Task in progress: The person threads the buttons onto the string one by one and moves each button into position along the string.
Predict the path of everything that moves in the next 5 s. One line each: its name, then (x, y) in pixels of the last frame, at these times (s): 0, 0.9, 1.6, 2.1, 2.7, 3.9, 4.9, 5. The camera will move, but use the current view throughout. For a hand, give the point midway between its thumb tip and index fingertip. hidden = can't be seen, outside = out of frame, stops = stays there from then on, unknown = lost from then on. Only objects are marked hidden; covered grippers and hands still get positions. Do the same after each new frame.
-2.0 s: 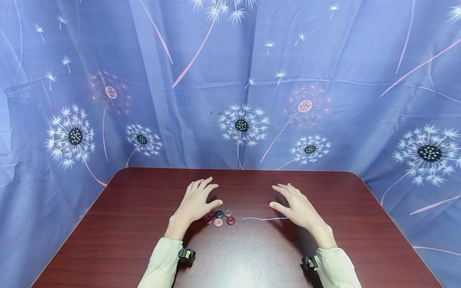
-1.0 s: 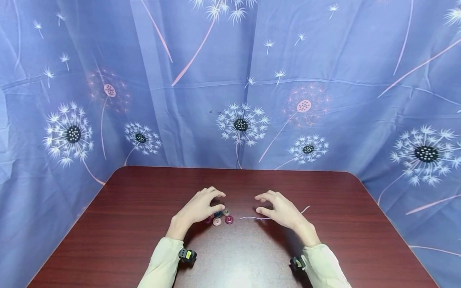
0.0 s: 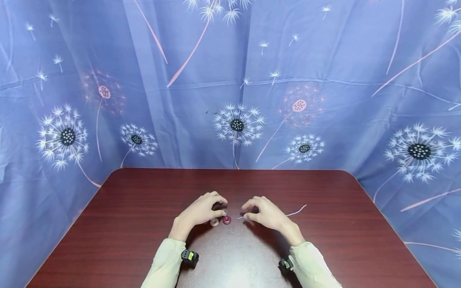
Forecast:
olive-brown button: (225, 211) (224, 211) (224, 211) (225, 208) (227, 202) (233, 197) stops
left hand: (229, 208) (229, 213) (227, 212) (229, 208) (231, 202) (238, 198) stops
right hand: (246, 213) (245, 218) (248, 217) (248, 212) (250, 203) (248, 198) (244, 199) (244, 200)

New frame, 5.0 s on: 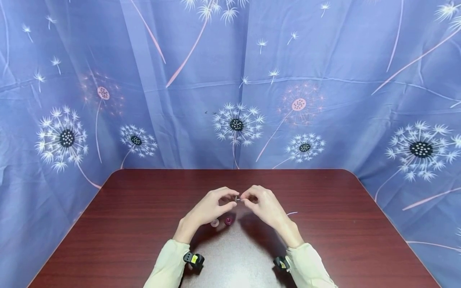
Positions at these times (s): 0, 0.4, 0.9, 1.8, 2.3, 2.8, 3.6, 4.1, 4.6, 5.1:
light purple string: (290, 214) (289, 214) (288, 213) (288, 214) (288, 214) (288, 214) (239, 204) (244, 205) (249, 207) (253, 209)
olive-brown button: (236, 199) (236, 199) (237, 198) (237, 198) (238, 200) (240, 202) (243, 207) (250, 209) (255, 211) (261, 213)
right hand: (244, 200) (244, 200) (243, 199) (240, 203) (241, 203) (240, 203) (246, 208) (253, 209) (258, 212) (263, 213)

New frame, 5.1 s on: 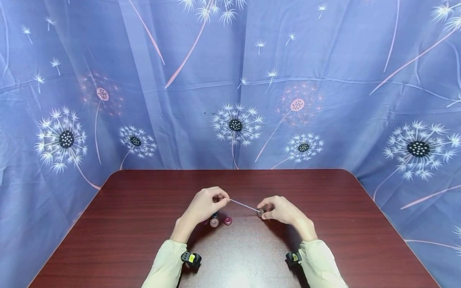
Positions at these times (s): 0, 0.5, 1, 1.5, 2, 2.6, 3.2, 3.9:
olive-brown button: (260, 213) (266, 212) (271, 211) (277, 212) (278, 212) (277, 213) (277, 213) hidden
right hand: (262, 213) (268, 212) (272, 212) (279, 212) (281, 212) (274, 203) (266, 201) (253, 201)

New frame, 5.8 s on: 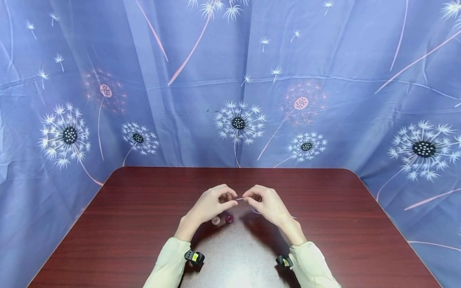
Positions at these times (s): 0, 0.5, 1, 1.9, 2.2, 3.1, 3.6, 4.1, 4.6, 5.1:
magenta button: (229, 218) (229, 218) (229, 218) (229, 218) (230, 217) (229, 217) (229, 212) (231, 204) (233, 199) (235, 198)
left hand: (239, 201) (239, 207) (237, 210) (236, 218) (234, 220) (232, 218) (234, 213) (234, 206) (236, 200) (237, 199)

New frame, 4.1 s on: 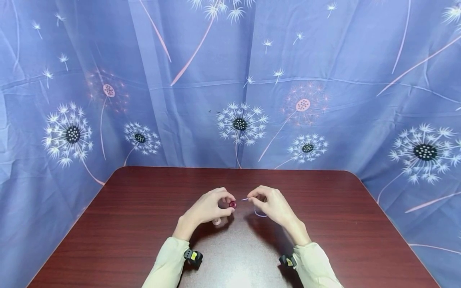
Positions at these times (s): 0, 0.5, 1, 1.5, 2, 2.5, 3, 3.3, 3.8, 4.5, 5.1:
light purple string: (260, 215) (259, 215) (259, 213) (243, 199) (243, 199) (242, 199) (242, 198) (241, 199) (241, 200) (290, 217) (291, 217)
left hand: (235, 207) (237, 201) (238, 199) stops
right hand: (252, 198) (250, 198) (249, 198) (248, 199) (248, 198) (248, 198) (248, 198) (248, 198) (246, 200) (244, 202) (242, 203)

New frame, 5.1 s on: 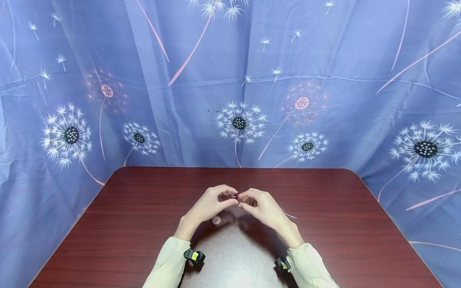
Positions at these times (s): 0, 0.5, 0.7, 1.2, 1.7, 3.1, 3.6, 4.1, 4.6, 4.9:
light purple string: (290, 216) (290, 216) (290, 215) (290, 216) (238, 201) (245, 204) (248, 205) (251, 206) (255, 206) (257, 205)
magenta button: (238, 198) (238, 199) (238, 199) (239, 201) (240, 203) (253, 207) (257, 208) (263, 211) (268, 212) (271, 211)
right hand: (241, 202) (241, 202) (240, 201) (240, 202) (242, 204) (256, 208) (260, 208) (266, 210) (272, 212) (275, 212)

